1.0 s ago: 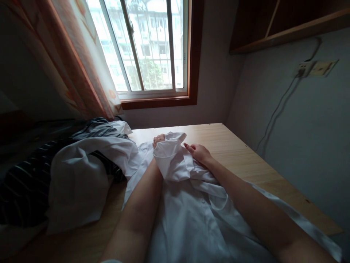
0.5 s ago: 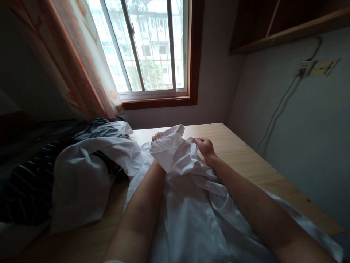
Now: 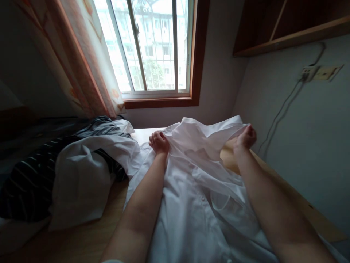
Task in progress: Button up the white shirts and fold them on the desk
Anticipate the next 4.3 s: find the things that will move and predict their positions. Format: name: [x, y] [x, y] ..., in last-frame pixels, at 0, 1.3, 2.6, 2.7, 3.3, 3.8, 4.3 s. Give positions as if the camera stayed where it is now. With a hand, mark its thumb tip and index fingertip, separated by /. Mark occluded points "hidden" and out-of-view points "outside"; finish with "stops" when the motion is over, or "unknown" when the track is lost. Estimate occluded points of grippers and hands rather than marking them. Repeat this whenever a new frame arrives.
white button-up shirt: [198, 191] [204, 196] [197, 196] [197, 195] [195, 191] stops
left hand: [160, 134]/[161, 133] [179, 143]/[171, 135] [180, 151]/[174, 150] [178, 150]/[172, 151] [176, 154]/[173, 149] [177, 151]/[175, 148] [182, 154]/[182, 148]

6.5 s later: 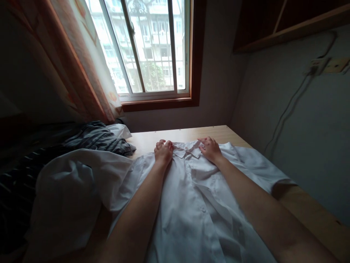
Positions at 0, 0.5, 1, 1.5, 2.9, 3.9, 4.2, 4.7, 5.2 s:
left hand: [172, 146]/[172, 145] [170, 144]/[170, 144] [176, 145]/[172, 145] [173, 146]/[171, 144] [186, 150]/[186, 153] stops
right hand: [200, 146]/[198, 139] [192, 150]/[190, 147] [191, 148]/[191, 147] [193, 149]/[191, 148] [207, 145]/[206, 146] [206, 143]/[206, 143] [211, 145]/[210, 142] [226, 146]/[226, 146] [226, 142]/[227, 140]

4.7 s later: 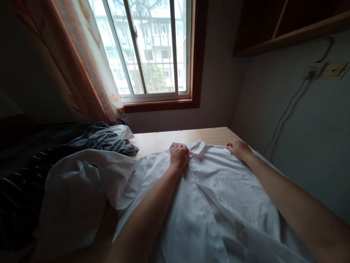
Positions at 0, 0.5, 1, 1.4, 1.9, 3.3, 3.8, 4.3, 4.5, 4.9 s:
left hand: [188, 150]/[187, 152] [188, 150]/[188, 152] [195, 158]/[198, 157] [194, 156]/[200, 155] [195, 157]/[201, 157] [199, 162]/[202, 156] [199, 162]/[201, 155] [200, 166]/[200, 155] [202, 173]/[200, 155] [202, 175]/[201, 155]
right hand: [227, 147]/[227, 147] [227, 143]/[228, 141] [209, 157]/[207, 156] [215, 173]/[209, 169] [214, 185]/[210, 180] unknown

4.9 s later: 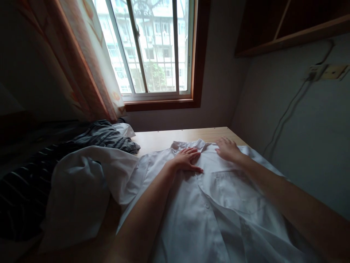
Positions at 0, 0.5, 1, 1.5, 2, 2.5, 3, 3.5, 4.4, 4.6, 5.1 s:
left hand: [202, 173]/[201, 154] [186, 149]/[190, 148] [172, 156]/[173, 156] [167, 162]/[165, 154] [170, 152]/[165, 152] [175, 155]/[171, 149] [176, 155]/[171, 149] [176, 155]/[172, 151] [178, 156]/[178, 152] [179, 156]/[179, 151] [181, 156]/[178, 150]
right hand: [216, 150]/[214, 142] [190, 159]/[190, 151] [189, 161]/[188, 152] unknown

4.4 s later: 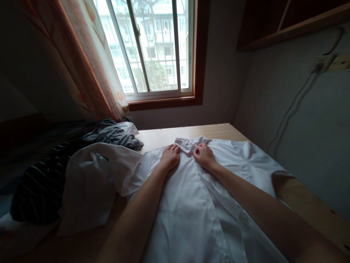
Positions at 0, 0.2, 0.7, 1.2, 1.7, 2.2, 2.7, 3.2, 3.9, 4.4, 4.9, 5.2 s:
left hand: [179, 152]/[180, 148] [180, 152]/[181, 148] [183, 152]/[179, 146] [186, 148]/[187, 147] [189, 153]/[190, 147] [189, 154]/[190, 147] [189, 154]/[193, 144] [190, 154]/[193, 146] [191, 147]/[192, 148] stops
right hand: [194, 152]/[195, 154] [194, 152]/[195, 153] [196, 152]/[195, 145] [195, 152]/[193, 150] [198, 148]/[198, 150] [195, 149]/[198, 155] [195, 149]/[195, 147] [196, 146]/[197, 147] [197, 145]/[194, 145] stops

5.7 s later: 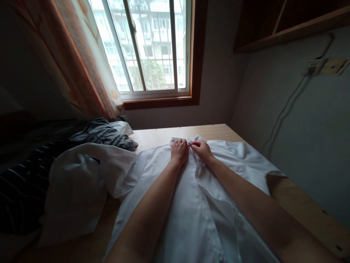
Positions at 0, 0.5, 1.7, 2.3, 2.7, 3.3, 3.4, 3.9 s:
left hand: [187, 145]/[186, 145] [187, 145]/[185, 146] [186, 147]/[186, 148] [186, 147]/[187, 148] [188, 148]/[188, 149] stops

